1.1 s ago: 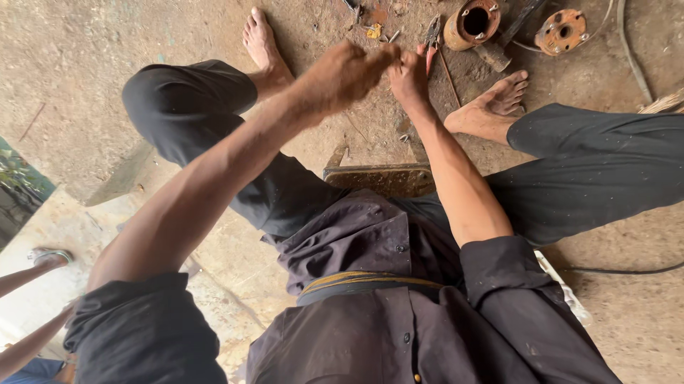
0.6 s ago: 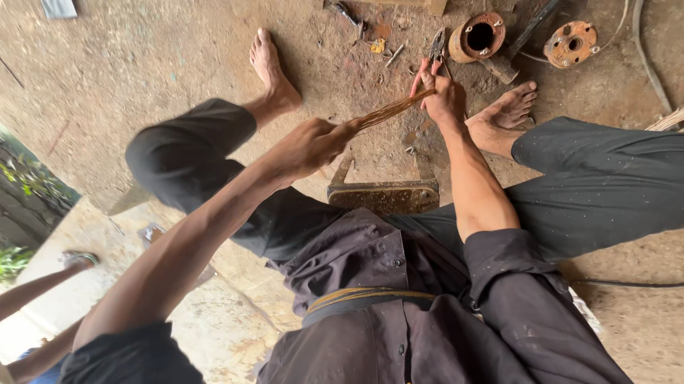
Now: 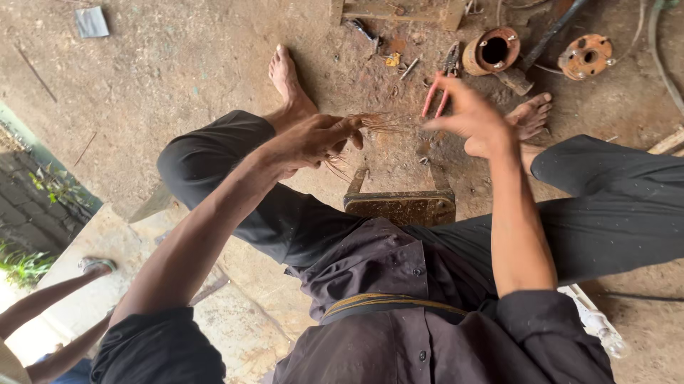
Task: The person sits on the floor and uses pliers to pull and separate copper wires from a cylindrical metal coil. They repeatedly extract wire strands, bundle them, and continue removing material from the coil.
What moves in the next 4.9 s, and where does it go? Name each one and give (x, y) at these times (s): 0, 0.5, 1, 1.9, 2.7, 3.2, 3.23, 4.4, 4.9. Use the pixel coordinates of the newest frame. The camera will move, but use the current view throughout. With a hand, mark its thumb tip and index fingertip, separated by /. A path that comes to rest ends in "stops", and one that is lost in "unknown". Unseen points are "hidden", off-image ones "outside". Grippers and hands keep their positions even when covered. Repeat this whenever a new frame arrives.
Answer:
bundle of copper wires: (361, 124) (369, 130) (375, 106) (394, 117) (379, 61) (373, 101) (374, 101) (423, 103) (466, 98)
left hand: (351, 123)/(356, 149) (371, 127)/(362, 156) (372, 121)/(367, 149) (356, 143)/(347, 173) (383, 51)/(380, 86) (390, 68)/(373, 105) (390, 66)/(373, 104) (419, 89)/(400, 122) (449, 128)/(446, 94)
right hand: (428, 124)/(432, 84) (375, 111)/(373, 114) (385, 90)/(373, 79) (441, 101)/(441, 100) (347, 130)/(351, 98) (361, 133)/(362, 139) (362, 135)/(362, 140) (437, 125)/(455, 49) (486, 132)/(486, 128)

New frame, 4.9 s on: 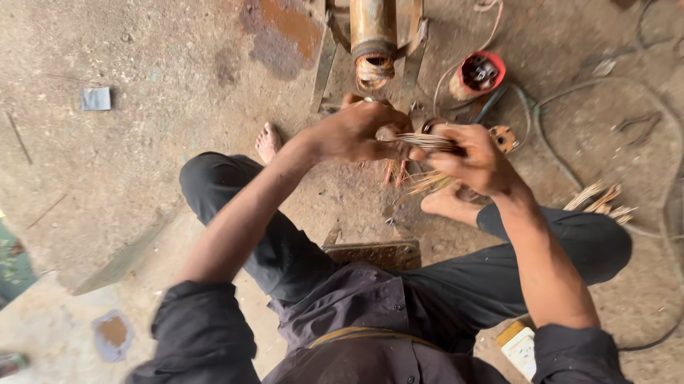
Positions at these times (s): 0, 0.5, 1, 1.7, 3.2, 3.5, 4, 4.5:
bundle of copper wires: (419, 142) (487, 87) (515, 78) (498, 98) (533, 195) (473, 223) (378, 192) (525, 123)
left hand: (408, 162)/(405, 143) (420, 167)/(418, 137) (453, 168)/(464, 154) (454, 155)/(435, 157) (385, 270)/(363, 278) (344, 185)/(354, 173) (302, 114)/(288, 115) (410, 212)/(421, 217)
right hand: (433, 162)/(434, 162) (577, 81)/(548, 139) (634, 62)/(586, 121) (641, 21)/(606, 63) (665, 181)/(668, 157) (639, 299)/(619, 283) (515, 257)/(482, 259) (659, 160)/outside

